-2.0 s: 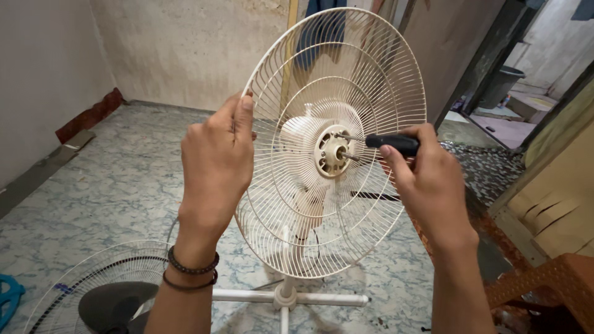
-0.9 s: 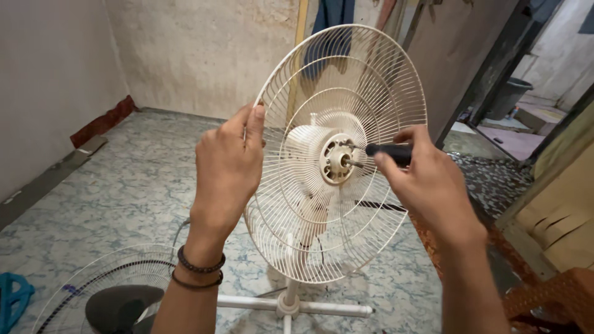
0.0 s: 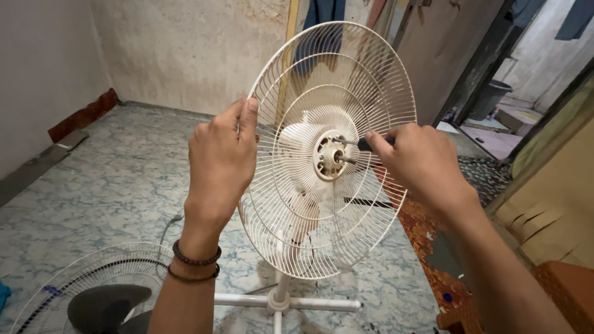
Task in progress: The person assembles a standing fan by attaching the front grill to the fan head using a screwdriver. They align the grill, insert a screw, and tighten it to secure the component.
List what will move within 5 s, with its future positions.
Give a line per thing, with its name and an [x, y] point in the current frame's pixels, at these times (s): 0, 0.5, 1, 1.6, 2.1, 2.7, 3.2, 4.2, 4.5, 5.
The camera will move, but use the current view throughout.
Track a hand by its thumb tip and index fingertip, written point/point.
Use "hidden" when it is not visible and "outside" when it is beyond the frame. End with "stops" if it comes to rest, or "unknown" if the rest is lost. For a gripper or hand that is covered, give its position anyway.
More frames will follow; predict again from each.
right hand: [367, 140]/[388, 161] [363, 150]/[378, 149] [361, 154]/[374, 151] [365, 148]/[381, 150] [363, 146]/[380, 149] [366, 139]/[386, 148] [366, 143]/[386, 148] [363, 139]/[383, 148] [356, 154]/[369, 133] [352, 154]/[370, 139]

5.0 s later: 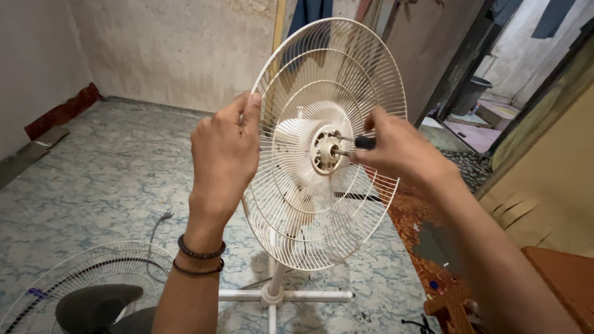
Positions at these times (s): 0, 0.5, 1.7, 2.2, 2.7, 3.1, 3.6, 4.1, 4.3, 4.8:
black-handled screwdriver: [366, 142] [369, 139] [368, 136] [369, 138] [369, 138] [366, 138] [369, 143] [368, 142] [373, 142] [435, 139]
left hand: [256, 96]/[259, 106] [258, 95]/[260, 108] [259, 96]/[261, 106] [256, 94]/[259, 103] [256, 95]/[258, 110] [256, 98]/[260, 111] [261, 96]/[259, 98] [249, 94]/[253, 106] [239, 92]/[245, 98] [223, 87]/[237, 93]
right hand: [350, 148]/[366, 133] [358, 140]/[374, 128] [364, 138]/[372, 127] [365, 147]/[372, 123] [361, 137]/[378, 129] [362, 123]/[382, 146] [362, 147]/[377, 146] [361, 145]/[375, 142] [370, 149]/[381, 147] [429, 142]/[441, 144]

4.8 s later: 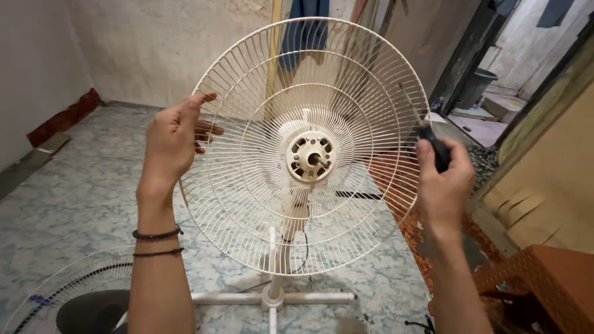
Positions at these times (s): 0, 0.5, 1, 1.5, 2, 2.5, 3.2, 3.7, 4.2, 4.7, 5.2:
black-handled screwdriver: [426, 135] [434, 158] [441, 156] [437, 153] [437, 158] [436, 159] [423, 166] [385, 174] [364, 155] [355, 151] [343, 147]
left hand: [198, 94]/[217, 98] [197, 93]/[215, 106] [159, 182]/[209, 166] [289, 255]/[286, 236] [297, 254]/[287, 235] [297, 254]/[288, 237] [297, 255]/[289, 242] [290, 260]/[290, 247] [285, 260]/[289, 247] stops
right hand: [420, 140]/[432, 141] [417, 158]/[427, 162] [421, 155]/[421, 164] [418, 152]/[419, 163] [416, 155]/[416, 164] [416, 156]/[415, 162] [422, 168]/[435, 149] [380, 184]/[388, 191] [365, 164]/[372, 159] [352, 158]/[362, 150] [346, 153]/[356, 151]

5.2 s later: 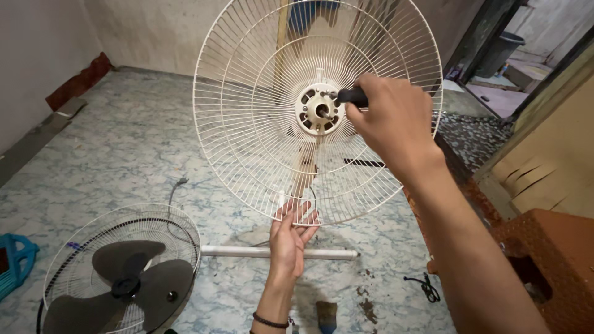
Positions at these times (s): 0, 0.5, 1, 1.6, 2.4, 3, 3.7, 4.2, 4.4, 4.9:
black-handled screwdriver: [349, 96] [342, 89] [339, 86] [331, 82] [332, 82] [339, 77] [330, 86] [336, 84] [337, 84] [332, 87]
right hand: [352, 102]/[361, 102] [349, 89]/[349, 83] [335, 95]/[364, 90] [322, 88]/[349, 68] [322, 83]/[357, 76] [326, 78]/[363, 76] [328, 94]/[346, 66] [333, 75]/[360, 90] [326, 87]/[355, 59] [331, 72]/[354, 77]

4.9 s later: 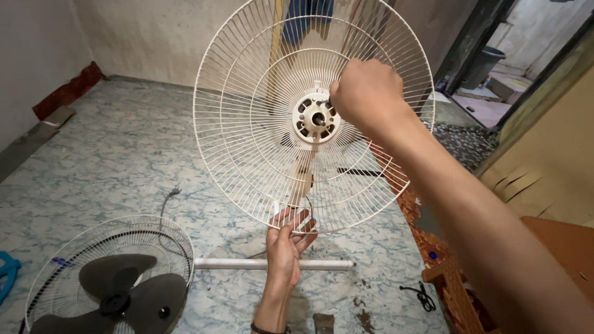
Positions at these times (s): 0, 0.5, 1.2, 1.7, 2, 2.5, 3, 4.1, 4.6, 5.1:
right hand: [331, 86]/[353, 91] [347, 95]/[353, 106] [355, 93]/[359, 106] [344, 92]/[360, 98] [347, 109]/[351, 106] [342, 103]/[344, 98] [335, 105]/[341, 97] [342, 97]/[342, 104] [338, 107]/[344, 97] [335, 100]/[350, 103]

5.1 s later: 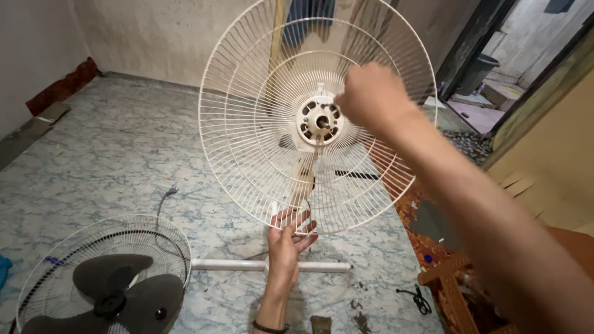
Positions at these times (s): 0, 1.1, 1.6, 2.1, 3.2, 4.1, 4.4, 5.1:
black-handled screwdriver: [341, 103] [365, 101] [378, 105] [384, 118] [413, 204] [391, 238] [434, 240] [564, 281]
left hand: [291, 223]/[292, 209] [290, 222]/[290, 210] [290, 223]/[291, 211] [290, 221]/[291, 210] [260, 236]/[249, 226] [393, 243]/[392, 233] [439, 247]/[437, 239] [567, 288]/[559, 279]
right hand: [341, 102]/[355, 105] [354, 104]/[373, 112] [366, 106]/[377, 110] [369, 116]/[380, 123] [403, 201]/[404, 203] [384, 258]/[383, 237] [431, 273]/[428, 247] outside

